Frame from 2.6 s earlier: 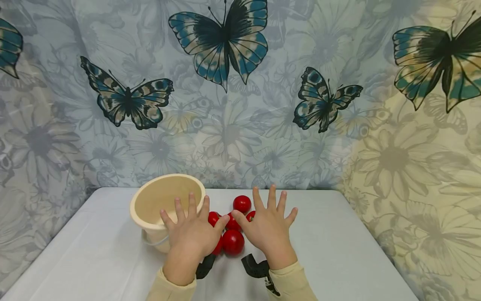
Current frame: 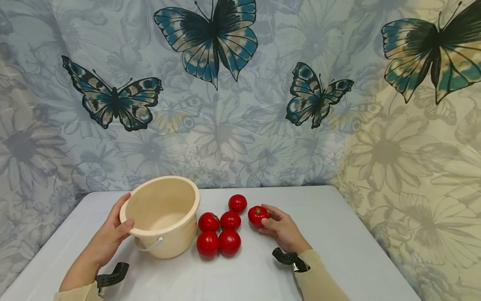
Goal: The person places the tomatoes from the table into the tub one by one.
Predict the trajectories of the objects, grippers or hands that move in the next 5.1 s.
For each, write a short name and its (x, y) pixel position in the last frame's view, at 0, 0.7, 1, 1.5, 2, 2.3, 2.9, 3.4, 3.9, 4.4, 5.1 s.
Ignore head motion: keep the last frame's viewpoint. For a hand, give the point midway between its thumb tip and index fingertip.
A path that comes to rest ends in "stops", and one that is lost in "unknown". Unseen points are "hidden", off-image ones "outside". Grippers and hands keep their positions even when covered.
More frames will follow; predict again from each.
red tomato: (259, 217) (260, 198) (250, 191) (222, 187) (191, 193) (185, 196) (172, 221) stops
right hand: (267, 213) (272, 193) (261, 186) (232, 182) (198, 188) (190, 191) (193, 191) (193, 193) (208, 192) (243, 206) (251, 233)

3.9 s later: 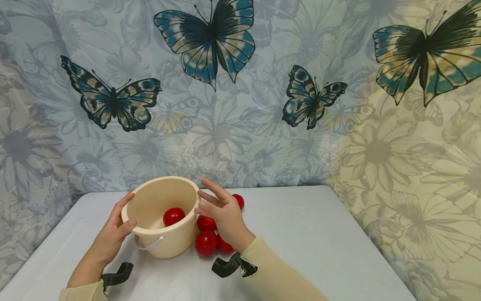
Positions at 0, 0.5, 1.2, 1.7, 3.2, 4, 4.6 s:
right hand: (207, 191) (241, 205) (249, 231) (247, 237) (232, 239) (233, 238) (237, 237)

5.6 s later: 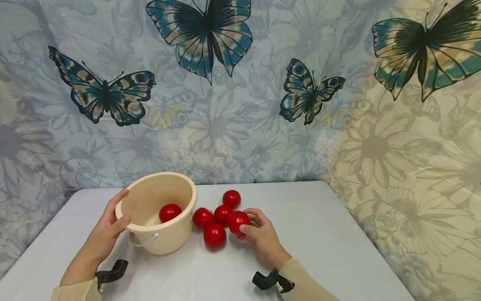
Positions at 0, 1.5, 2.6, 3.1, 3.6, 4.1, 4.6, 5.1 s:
red tomato: (239, 223) (228, 197) (186, 187) (183, 190) (155, 223) hidden hidden hidden
right hand: (247, 220) (238, 191) (192, 181) (188, 183) (188, 185) (186, 187) (190, 194) (213, 206)

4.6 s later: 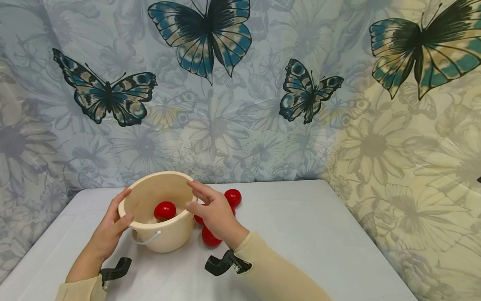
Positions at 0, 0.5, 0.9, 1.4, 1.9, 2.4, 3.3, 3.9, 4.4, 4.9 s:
red tomato: (233, 198) (233, 198) (233, 198) (233, 198) (233, 198) (233, 198) (233, 198) (231, 196) (233, 193) (243, 189)
right hand: (192, 192) (214, 203) (242, 213) (261, 211) (257, 200) (250, 193) (241, 190) (238, 193) (243, 190) (255, 185)

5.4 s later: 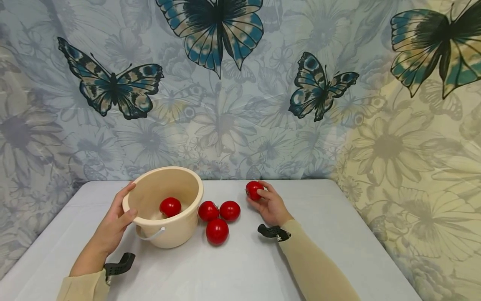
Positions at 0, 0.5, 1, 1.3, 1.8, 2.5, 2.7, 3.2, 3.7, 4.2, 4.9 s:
red tomato: (255, 191) (250, 189) (242, 185) (230, 186) (206, 186) (183, 189) (181, 189) (157, 215) stops
right hand: (264, 185) (258, 180) (252, 178) (236, 178) (214, 181) (187, 187) (184, 187) (189, 184) (194, 184) (229, 193) (262, 214)

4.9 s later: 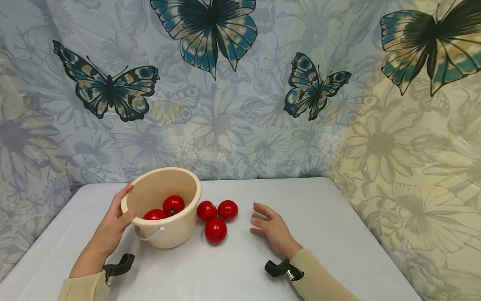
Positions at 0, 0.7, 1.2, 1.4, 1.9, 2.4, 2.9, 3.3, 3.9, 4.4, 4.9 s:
red tomato: (228, 210) (228, 210) (228, 210) (228, 210) (228, 210) (228, 210) (228, 210) (230, 210) (231, 210) (233, 208) (236, 201)
right hand: (259, 212) (247, 212) (239, 209) (238, 208) (235, 205) (231, 204) (229, 205) (230, 207) (233, 206) (236, 203) (239, 195)

